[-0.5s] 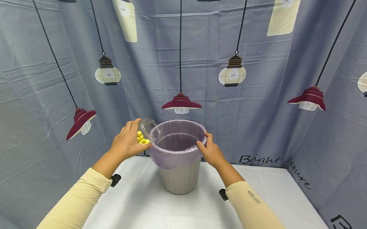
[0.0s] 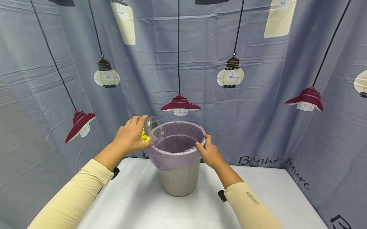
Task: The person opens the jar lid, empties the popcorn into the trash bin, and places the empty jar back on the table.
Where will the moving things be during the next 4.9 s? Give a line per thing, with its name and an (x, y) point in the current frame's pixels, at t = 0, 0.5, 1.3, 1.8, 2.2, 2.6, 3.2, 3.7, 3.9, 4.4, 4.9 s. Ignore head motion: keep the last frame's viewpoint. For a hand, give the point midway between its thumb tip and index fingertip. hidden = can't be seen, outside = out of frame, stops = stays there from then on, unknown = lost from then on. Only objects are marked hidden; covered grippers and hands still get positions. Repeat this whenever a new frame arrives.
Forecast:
clear plastic jar: (149, 130) (151, 128) (152, 126) (153, 124) (155, 123) (156, 123) (158, 122) (162, 120) (163, 121) (163, 121) (165, 126)
yellow popcorn: (145, 137) (152, 134) (159, 134) (158, 131) (160, 130) (160, 131) (159, 130) (172, 139) (170, 142) hidden hidden
left hand: (155, 130) (158, 129) (163, 128) (164, 128) (165, 127) (166, 126) (164, 127) (169, 126) (168, 127) (168, 126) (170, 131)

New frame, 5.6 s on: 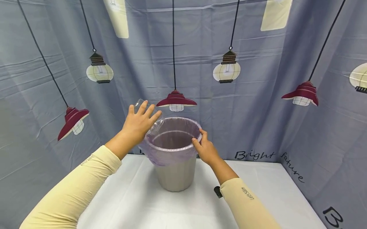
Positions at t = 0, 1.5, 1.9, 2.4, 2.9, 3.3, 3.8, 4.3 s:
clear plastic jar: (149, 118) (126, 125) (125, 129) (125, 135) (128, 144) (133, 149) (146, 155) (157, 164)
left hand: (155, 123) (132, 125) (129, 130) (127, 136) (130, 145) (135, 149) (149, 155) (162, 163)

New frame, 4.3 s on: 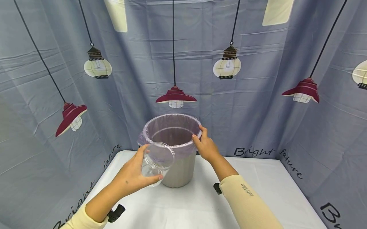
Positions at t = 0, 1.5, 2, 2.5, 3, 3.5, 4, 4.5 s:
clear plastic jar: (157, 162) (188, 187) (192, 195) (194, 204) (196, 211) (198, 213) stops
left hand: (161, 160) (191, 185) (195, 194) (198, 204) (199, 209) (200, 211) (200, 214) (200, 215)

